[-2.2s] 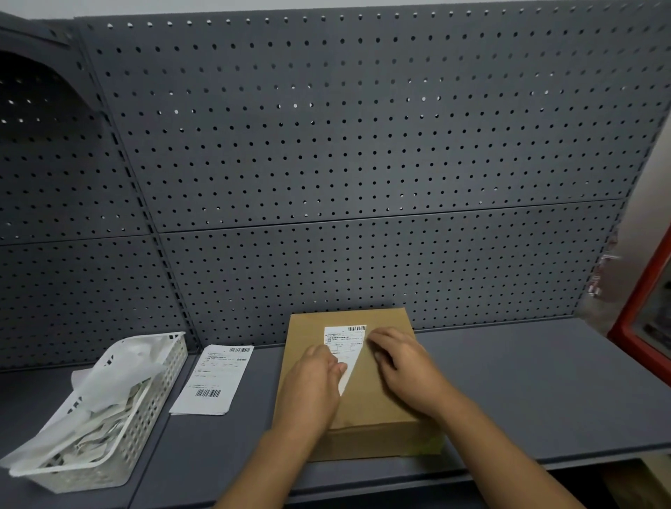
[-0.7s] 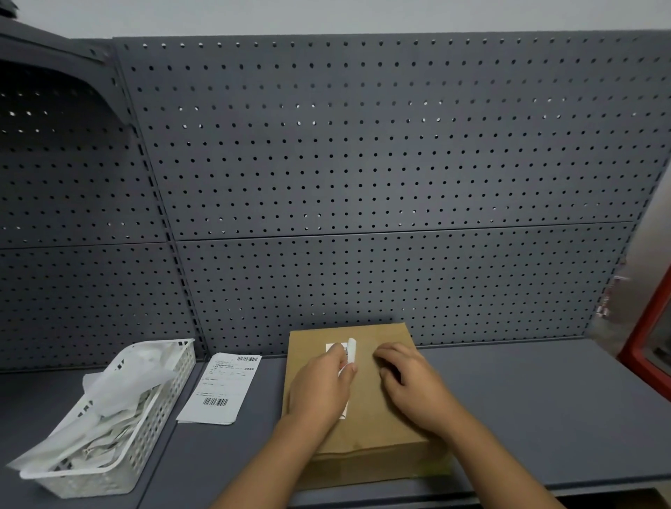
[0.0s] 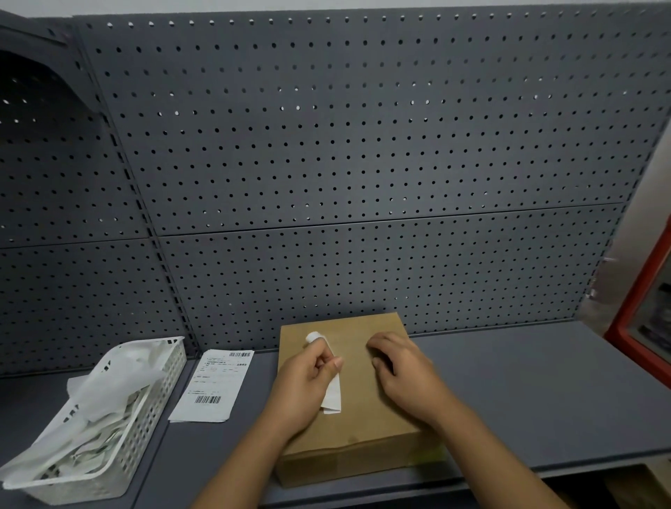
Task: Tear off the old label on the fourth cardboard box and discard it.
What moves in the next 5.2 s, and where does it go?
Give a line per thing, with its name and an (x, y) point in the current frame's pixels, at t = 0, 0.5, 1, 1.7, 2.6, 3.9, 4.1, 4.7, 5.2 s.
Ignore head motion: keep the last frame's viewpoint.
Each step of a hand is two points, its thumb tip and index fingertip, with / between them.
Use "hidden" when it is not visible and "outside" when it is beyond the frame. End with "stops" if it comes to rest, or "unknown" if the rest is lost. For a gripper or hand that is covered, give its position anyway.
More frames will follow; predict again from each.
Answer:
white printed shipping label: (330, 376) (332, 359) (311, 334) (327, 322) (313, 355) (111, 410) (125, 411) (113, 408) (101, 406)
left hand: (341, 359)/(326, 371) (344, 364)/(335, 374) (325, 340)/(324, 351) (323, 320)/(328, 322) (278, 340)/(295, 346) (99, 407)/(118, 404) (116, 414)/(134, 414) (118, 368)/(132, 357) (225, 400)/(219, 400)
right hand: (377, 356)/(368, 340) (377, 356)/(368, 342) (378, 357)/(368, 343) (379, 342)/(366, 330) (330, 335)/(313, 335) (292, 353)/(283, 360) (294, 356)/(284, 359) (298, 360)/(288, 361) (311, 357)/(302, 350)

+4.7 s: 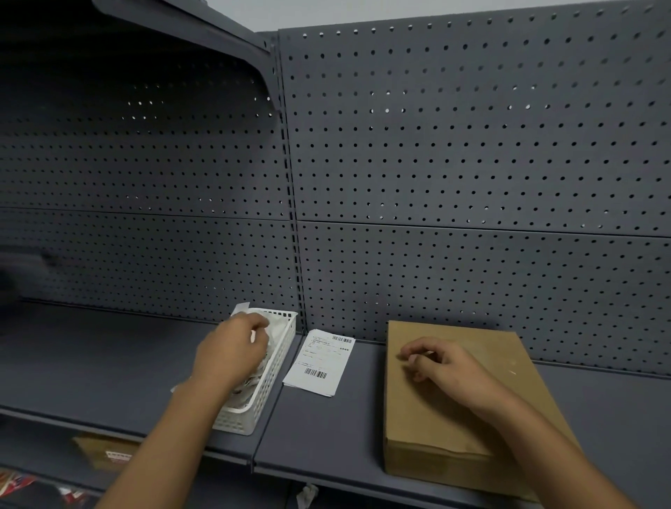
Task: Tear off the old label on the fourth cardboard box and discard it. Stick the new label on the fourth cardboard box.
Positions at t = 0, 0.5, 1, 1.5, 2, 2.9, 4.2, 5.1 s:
white barcode shipping label: (320, 362) (320, 362) (329, 356) (323, 356) (345, 306) (488, 311) (500, 324) (499, 320)
left hand: (261, 328)/(269, 321) (335, 378)/(327, 377) (326, 367)/(324, 374) (324, 370)/(318, 381) (329, 320)/(336, 320) (494, 347)/(508, 334) (500, 357)/(514, 323) (487, 346)/(503, 318)
right hand: (413, 358)/(403, 356) (431, 357)/(420, 348) (437, 370)/(425, 364) (436, 369)/(425, 364) (451, 353)/(438, 344) (507, 361)/(503, 326) (525, 339)/(498, 327) (519, 334)/(493, 324)

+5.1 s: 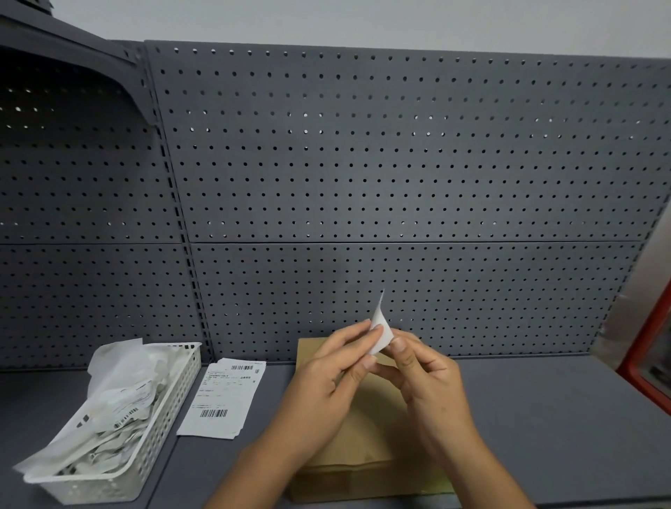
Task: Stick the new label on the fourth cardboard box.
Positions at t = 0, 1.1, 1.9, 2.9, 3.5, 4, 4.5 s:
white barcode shipping label: (381, 329) (393, 323) (391, 328) (393, 330) (403, 339) stops
left hand: (370, 356)/(383, 327) (379, 355)/(387, 320) (379, 360)/(386, 326) (381, 355)/(391, 323) (389, 354)/(403, 328) (387, 360)/(401, 334) (384, 361)/(400, 332)
right hand: (397, 340)/(376, 333) (401, 341)/(379, 333) (406, 340)/(376, 342) (403, 340)/(390, 337) (405, 341)/(395, 340) (404, 341)/(397, 338) (401, 337)/(392, 340)

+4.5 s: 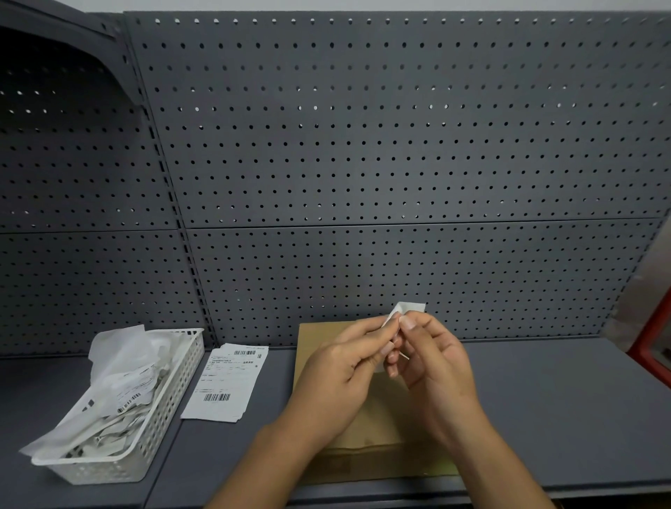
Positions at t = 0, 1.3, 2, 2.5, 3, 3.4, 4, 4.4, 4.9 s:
white barcode shipping label: (401, 323) (398, 334) (379, 347) (383, 326) (381, 327) (375, 326) (383, 365) (398, 318) (403, 321)
white label backing paper: hidden hidden hidden (366, 331) (373, 327) (373, 325) (373, 356) (372, 334) (360, 338)
left hand: (383, 346)/(399, 317) (377, 349)/(389, 324) (362, 334)/(374, 337) (335, 321)/(347, 328) (367, 335)/(368, 328) (372, 330)/(373, 327) (374, 337)/(361, 309) (354, 337)/(347, 295) (375, 323)/(359, 312)
right hand: (400, 321)/(390, 325) (394, 327)/(386, 338) (377, 332)/(372, 343) (400, 336)/(395, 344) (380, 333)/(392, 335) (375, 334)/(374, 331) (385, 343)/(393, 361) (426, 309)/(415, 329) (432, 299)/(405, 304)

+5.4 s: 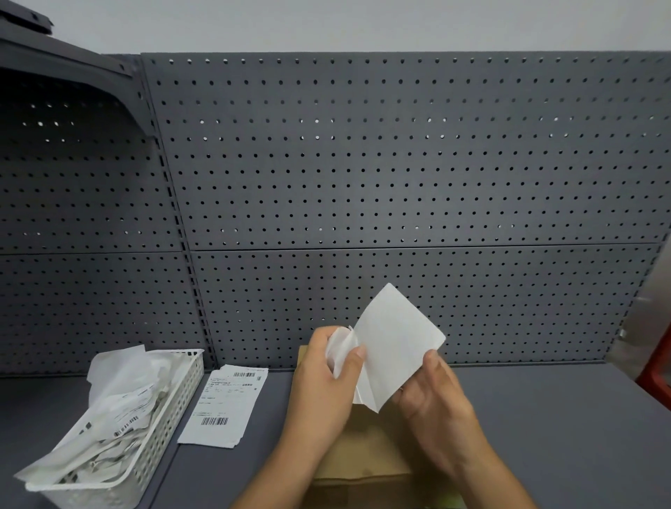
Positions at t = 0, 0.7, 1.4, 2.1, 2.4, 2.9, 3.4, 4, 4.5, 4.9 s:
white barcode shipping label: (394, 344) (406, 340) (327, 338) (312, 341) (318, 336) (319, 335) (315, 372) (325, 363) (363, 350) (363, 349)
white label backing paper: (344, 357) (266, 352) (136, 380) (149, 402) (141, 392) (131, 388) stops
left hand: (360, 345)/(351, 336) (251, 345)/(270, 338) (100, 399)/(133, 373) (132, 420)/(135, 421) (127, 412)/(139, 399) (216, 357)/(231, 347) (289, 356)/(271, 323) (299, 352)/(281, 301) (344, 367)/(352, 332) (348, 360)/(358, 335)
right hand: (419, 344)/(388, 327) (417, 343)/(413, 328) (337, 340)/(336, 325) (326, 341)/(322, 325) (329, 342)/(327, 326) (332, 343)/(326, 338) (344, 387)/(327, 356) (353, 373)/(352, 343) (385, 375)/(389, 332) (393, 359)/(404, 320)

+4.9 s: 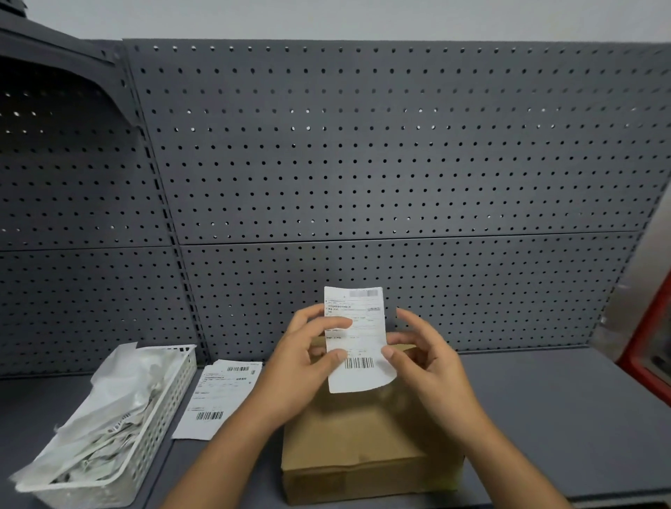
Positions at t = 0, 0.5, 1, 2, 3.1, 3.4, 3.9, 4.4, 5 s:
white barcode shipping label: (358, 339) (363, 339) (363, 355) (358, 369) (358, 374) (359, 372) (357, 375) stops
left hand: (343, 351)/(353, 326) (345, 352)/(351, 331) (353, 387)/(354, 345) (355, 412)/(354, 358) (339, 390)/(351, 362) (338, 390)/(349, 362) (342, 377)/(347, 362) (337, 370)/(340, 354) (351, 366)/(342, 348)
right hand: (388, 349)/(398, 310) (388, 350)/(399, 305) (381, 377)/(380, 358) (373, 400)/(369, 374) (373, 380)/(385, 325) (389, 377)/(394, 324) (364, 368)/(386, 331) (378, 359)/(395, 317) (361, 350)/(385, 325)

